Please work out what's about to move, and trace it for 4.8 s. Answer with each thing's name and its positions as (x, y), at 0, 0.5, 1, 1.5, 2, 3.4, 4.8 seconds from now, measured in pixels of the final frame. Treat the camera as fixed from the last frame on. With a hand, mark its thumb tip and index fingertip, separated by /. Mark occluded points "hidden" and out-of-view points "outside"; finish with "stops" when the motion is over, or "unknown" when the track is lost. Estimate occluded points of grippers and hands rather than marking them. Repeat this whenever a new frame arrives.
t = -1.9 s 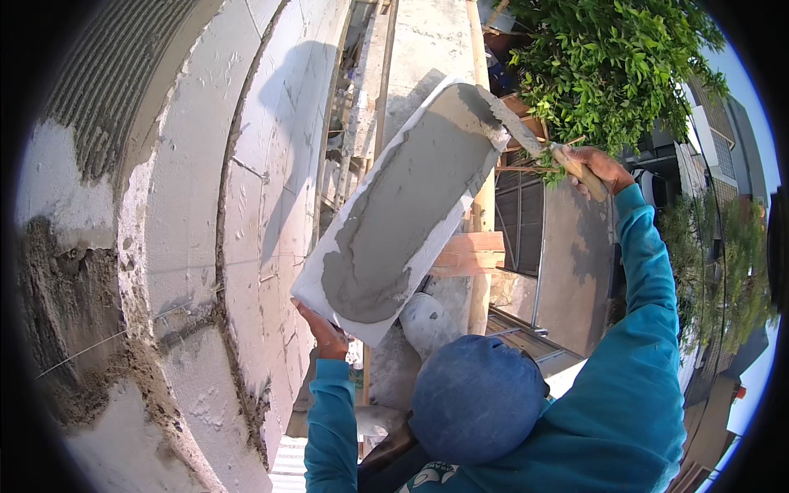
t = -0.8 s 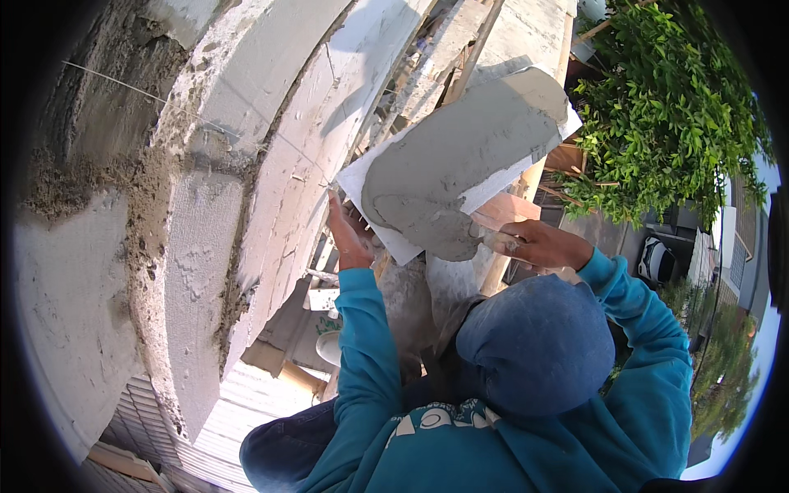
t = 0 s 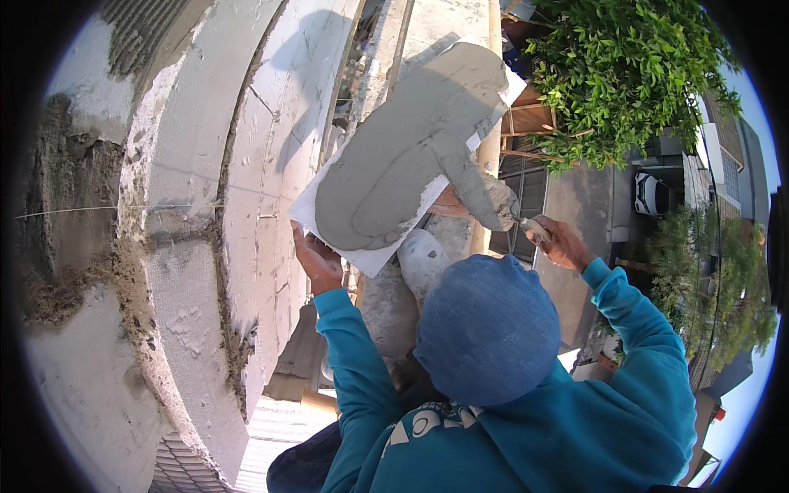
white lightweight concrete block: (407, 158) (403, 155) (406, 152) (408, 157) (410, 155) hidden (339, 169)
pointed trowel with wooden handle: (489, 200) (496, 112) (543, 129) (451, 178) (383, 206) (334, 479) hidden
rectangular notched trowel: hidden hidden hidden hidden hidden (391, 472) (294, 387)
left hand: (289, 226)/(317, 214) (289, 227)/(313, 217) (292, 225)/(314, 214) (296, 223)/(315, 210) (299, 223)/(323, 213) (278, 213)/(298, 205) (322, 224)/(333, 213)
right hand: (527, 237)/(531, 229) (526, 147)/(528, 129) (567, 144)/(561, 158) (487, 207)/(479, 208) (433, 220)/(437, 206) (290, 450)/(296, 468) (293, 390)/(285, 389)

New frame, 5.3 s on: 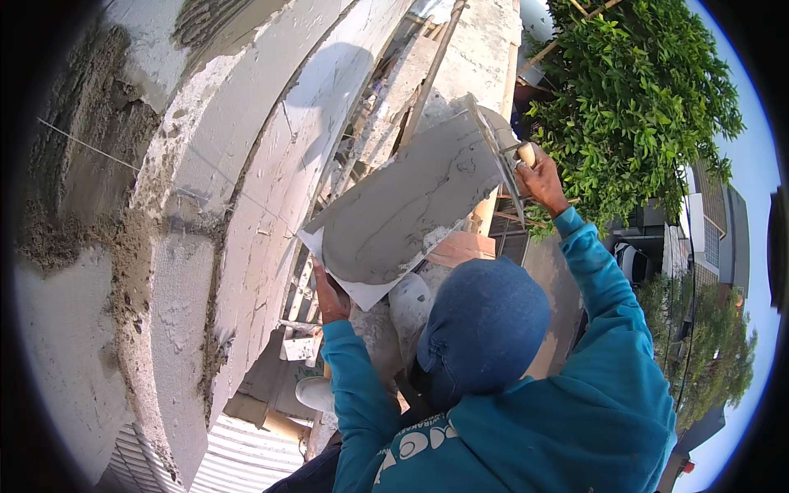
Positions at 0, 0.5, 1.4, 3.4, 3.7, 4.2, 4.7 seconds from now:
white lightweight concrete block: (409, 203) (411, 202) (418, 204) (422, 191) (422, 185) (418, 191) (399, 202)
rectangular notched trowel: (499, 158) (505, 130) (389, 251) (397, 219) (363, 219) (381, 209) (463, 166)
left hand: (312, 259)/(328, 247) (309, 263)/(322, 251) (314, 253)/(333, 235) (316, 238)/(337, 217) (311, 235)/(327, 214) (309, 238)/(328, 218) (301, 244)/(324, 227)
right hand: (515, 167)/(515, 151) (516, 136)/(519, 133) (414, 258)/(418, 228) (417, 227)/(424, 202) (409, 262)/(407, 215) (424, 237)/(421, 204) (475, 190)/(483, 165)

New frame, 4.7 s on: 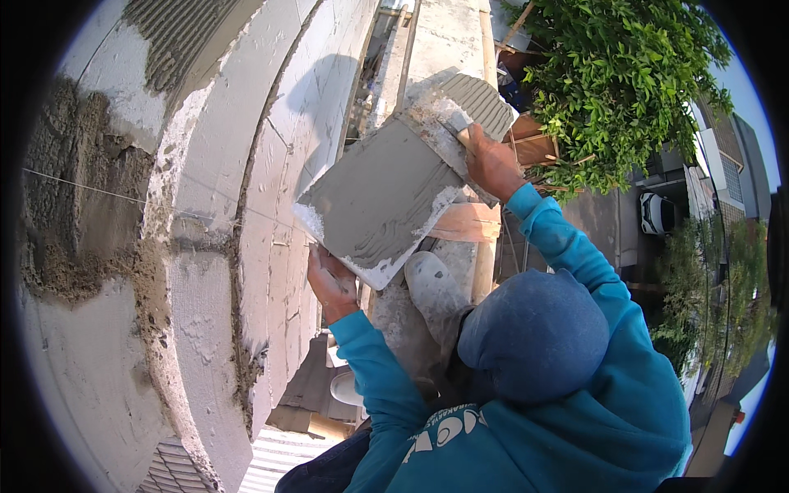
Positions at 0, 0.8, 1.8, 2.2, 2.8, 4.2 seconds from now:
white lightweight concrete block: (397, 185) (397, 184) (409, 186) (405, 185) (399, 183) (412, 160)
rectangular notched trowel: (454, 138) (450, 134) (493, 100) (517, 88) (478, 127) (356, 236)
left hand: (310, 244)/(330, 224) (302, 248)/(324, 231) (305, 261)/(314, 251) unknown
right hand: (469, 157)/(470, 130) (472, 153)/(470, 134) (504, 98)/(506, 89) (526, 90)/(528, 84) (484, 121)/(486, 115) (360, 234)/(351, 233)

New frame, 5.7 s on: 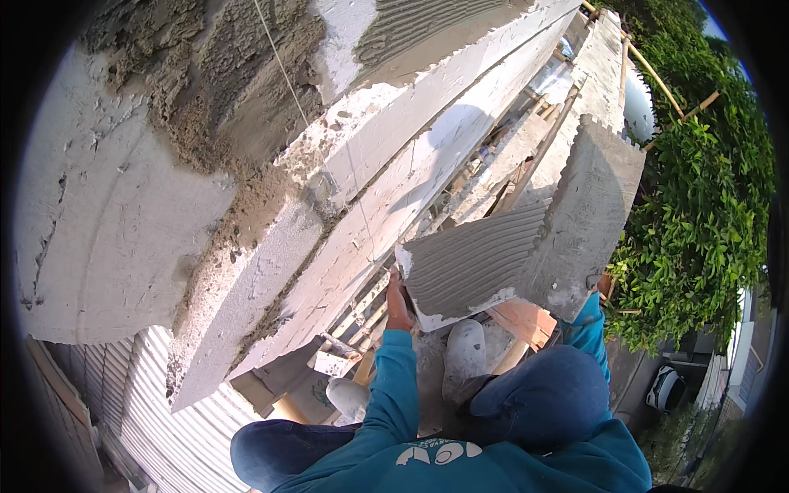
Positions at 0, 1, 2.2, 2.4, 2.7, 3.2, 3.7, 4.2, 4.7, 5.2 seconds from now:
white lightweight concrete block: (493, 256) hidden (493, 266) (494, 267) (498, 263) (502, 276) (473, 357) (450, 376) (521, 192) (487, 93)
rectangular notched trowel: (582, 219) outside hidden hidden hidden hidden hidden hidden hidden hidden
left hand: (394, 269)/(413, 264) (386, 271)/(397, 269) (403, 298)/(402, 297) (395, 292)/(395, 293) (396, 270)/(400, 280) (399, 301)/(399, 314) (273, 428)/(307, 415) outside (392, 470)/(303, 399) (382, 139)/(371, 155)
right hand: (560, 243)/(548, 230) outside (548, 221)/(552, 220) (553, 283)/(548, 291) (573, 244)/(552, 254) (566, 247)/(557, 262) (553, 319)/(542, 336) (551, 311)/(564, 336) (575, 88)/(593, 135) (520, 7)/(560, 42)

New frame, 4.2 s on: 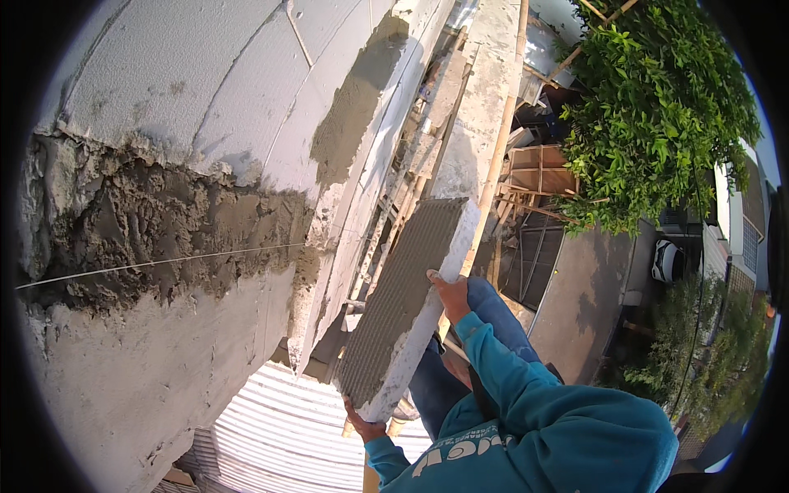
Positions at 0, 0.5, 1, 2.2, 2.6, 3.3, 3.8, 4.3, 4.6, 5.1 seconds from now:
white lightweight concrete block: (407, 302) (416, 215) (391, 136) (356, 121) (362, 114) (361, 112) (368, 103) stops
left hand: (379, 416)/(347, 397) (396, 341)/(360, 326) (345, 212)/(341, 214) (347, 176)/(326, 174) (333, 188)/(327, 197) (333, 195)/(320, 204) (374, 86)/(366, 69) (382, 81)/(378, 58) (384, 83)/(377, 65) (383, 87)/(375, 70)
right hand: (427, 273)/(450, 275) (420, 176)/(444, 177) (393, 75)/(429, 82) (379, 54)/(394, 63) (388, 61)/(388, 71) (386, 58)/(392, 66) (423, 33)/(436, 29) outside outside outside

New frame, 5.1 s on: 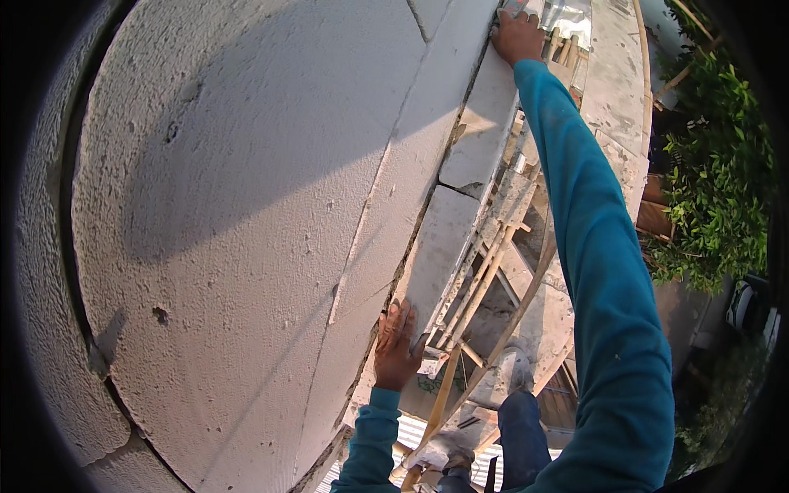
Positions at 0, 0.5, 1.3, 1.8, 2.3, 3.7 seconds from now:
claw hammer: (515, 10) (512, 15) (522, 16) (548, 58) (562, 331) (434, 404)
left hand: (424, 337)/(413, 310) (423, 337)/(412, 311) (424, 339)/(414, 311) (421, 334)/(409, 307) (415, 323)/(409, 295) (383, 400)/(376, 380)
right hand: (498, 25)/(500, 26) (504, 27)/(503, 23) (512, 23)/(521, 27) (540, 27)/(542, 21) (534, 346)/(535, 345) (398, 403)/(396, 407)

